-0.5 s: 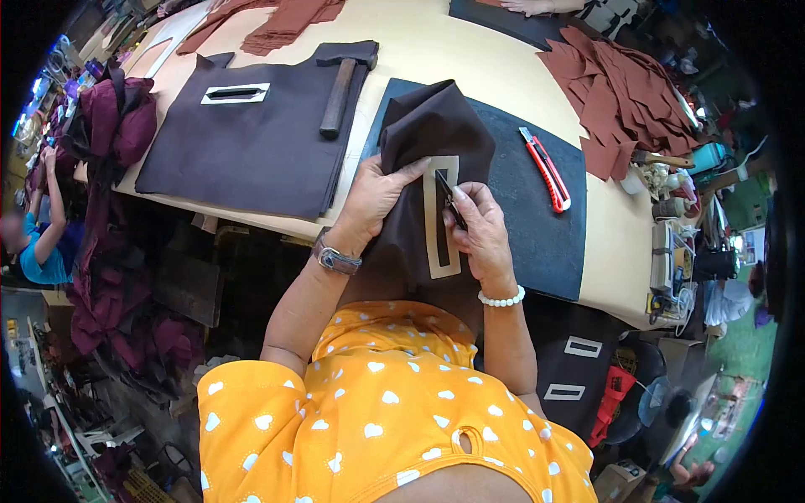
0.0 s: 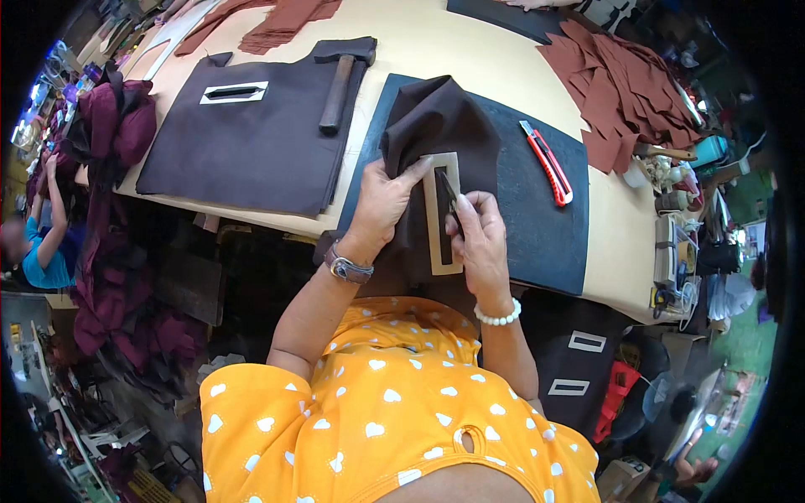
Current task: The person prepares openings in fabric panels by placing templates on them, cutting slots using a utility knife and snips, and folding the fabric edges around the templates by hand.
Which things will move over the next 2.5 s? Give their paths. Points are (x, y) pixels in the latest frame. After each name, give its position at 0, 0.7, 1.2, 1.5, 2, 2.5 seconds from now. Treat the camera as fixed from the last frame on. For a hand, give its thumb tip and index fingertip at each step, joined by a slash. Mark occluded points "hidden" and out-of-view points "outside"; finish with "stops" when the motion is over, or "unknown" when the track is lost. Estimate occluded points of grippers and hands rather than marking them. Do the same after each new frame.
dark brown fabric panel with tan slot template: (431, 192) (449, 187) (459, 188) (461, 190) (445, 203) (424, 189)
small black thread snips: (453, 202) (454, 213) (470, 221) (466, 221) (474, 159) (499, 250)
left hand: (428, 160)/(429, 154) (434, 178)/(433, 174) (443, 175)/(446, 168) (447, 182)/(451, 171) (438, 186)/(442, 169) (407, 148)/(403, 134)
right hand: (461, 197)/(458, 205) (467, 212)/(462, 220) (476, 218)/(480, 214) (470, 219)/(468, 198) (448, 166)/(450, 170) (477, 258)/(478, 245)

